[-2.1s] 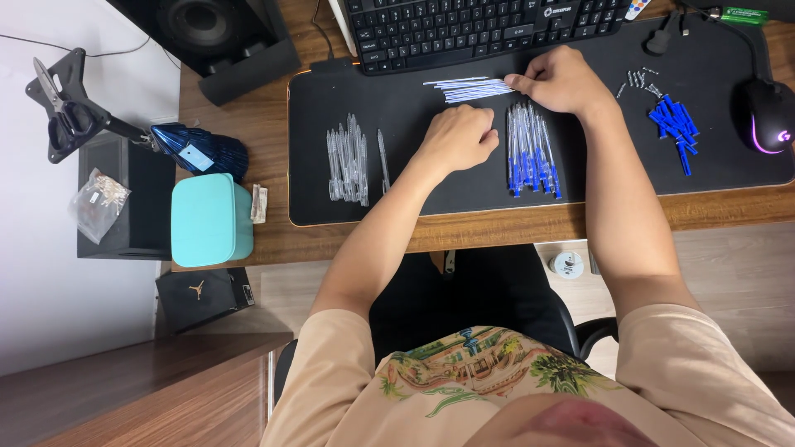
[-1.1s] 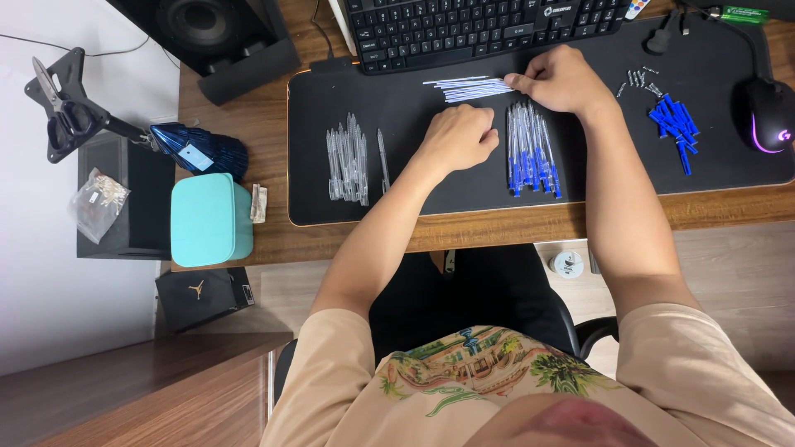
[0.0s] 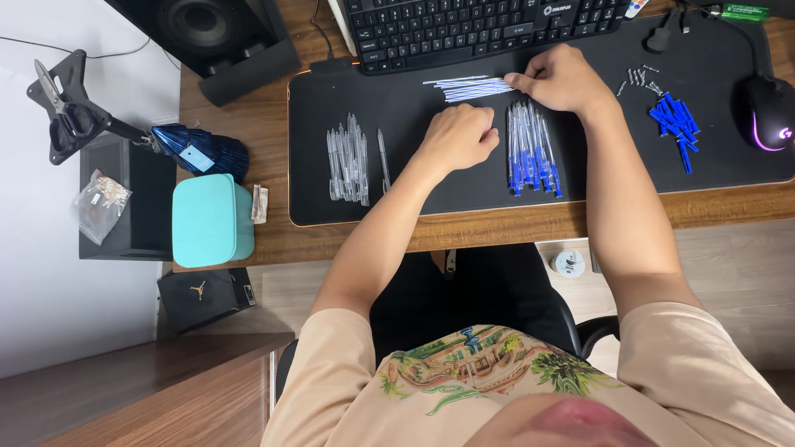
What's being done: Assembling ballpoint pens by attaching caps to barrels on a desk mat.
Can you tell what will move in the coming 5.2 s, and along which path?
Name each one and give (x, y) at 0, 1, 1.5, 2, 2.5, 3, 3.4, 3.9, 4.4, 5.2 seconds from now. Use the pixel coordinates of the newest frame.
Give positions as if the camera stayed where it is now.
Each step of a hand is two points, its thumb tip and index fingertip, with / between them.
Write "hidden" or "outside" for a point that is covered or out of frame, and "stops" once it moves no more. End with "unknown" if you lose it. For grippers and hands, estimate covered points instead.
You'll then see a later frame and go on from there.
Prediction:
left hand: (492, 129)/(478, 138) (492, 129)/(477, 138) (492, 129)/(478, 138) (492, 129)/(478, 138) (492, 129)/(478, 138) (487, 123)/(474, 138) (484, 126)/(475, 139) (478, 125)/(482, 138) (477, 121)/(492, 129) (471, 129)/(487, 135)

